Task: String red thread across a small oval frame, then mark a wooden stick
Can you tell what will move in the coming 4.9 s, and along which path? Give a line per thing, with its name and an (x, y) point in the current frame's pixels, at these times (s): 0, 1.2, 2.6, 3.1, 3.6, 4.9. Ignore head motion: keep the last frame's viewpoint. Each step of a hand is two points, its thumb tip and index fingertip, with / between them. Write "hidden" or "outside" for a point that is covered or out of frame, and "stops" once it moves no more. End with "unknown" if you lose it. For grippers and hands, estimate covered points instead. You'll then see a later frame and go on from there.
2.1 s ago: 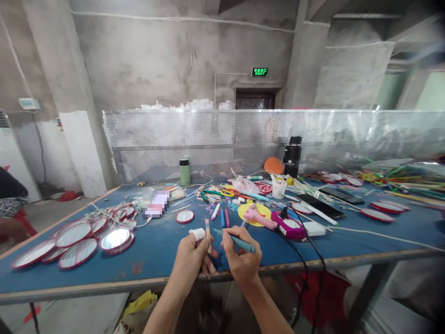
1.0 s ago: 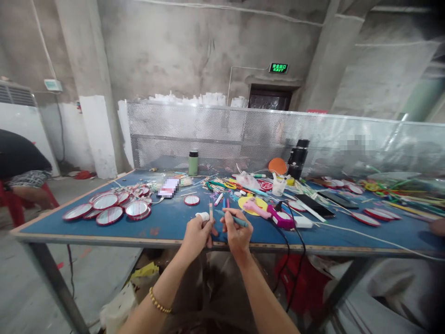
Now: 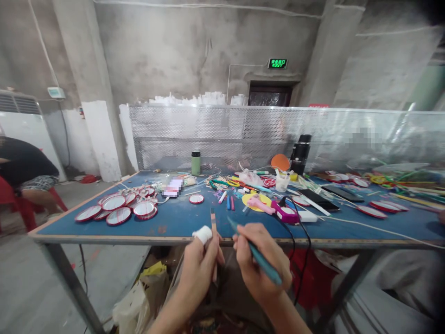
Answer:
small wooden stick: (214, 227) (211, 203) (214, 205) stops
teal marker pen: (257, 255) (231, 206) (230, 210) stops
left hand: (218, 235)/(218, 250) (219, 208)/(216, 211) (218, 210)/(217, 216) stops
right hand: (239, 237)/(234, 229) (223, 202)/(221, 205) (221, 206)/(218, 206) stops

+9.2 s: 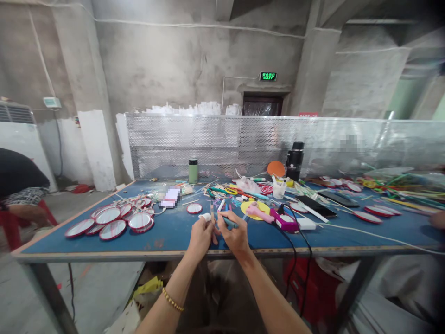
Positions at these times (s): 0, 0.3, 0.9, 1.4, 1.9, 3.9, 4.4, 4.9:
teal marker pen: (227, 221) (227, 221) (228, 221) (227, 221) (227, 221) (221, 213) stops
right hand: (221, 216)/(216, 218) (220, 216)/(216, 218) (221, 216)/(216, 217) (220, 216)/(216, 217) (220, 217)/(216, 218) (228, 205)/(227, 198) (229, 216)/(227, 209) unknown

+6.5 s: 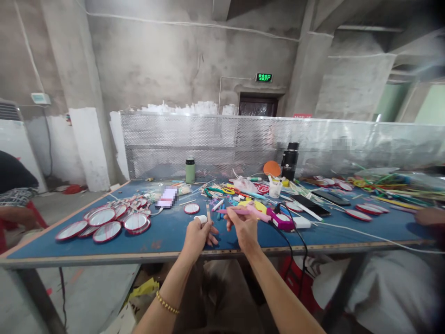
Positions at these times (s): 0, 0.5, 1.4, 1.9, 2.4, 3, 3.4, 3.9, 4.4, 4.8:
pink marker pen: (234, 212) (230, 217) stops
right hand: (228, 208)/(227, 212) (222, 213)/(218, 215) stops

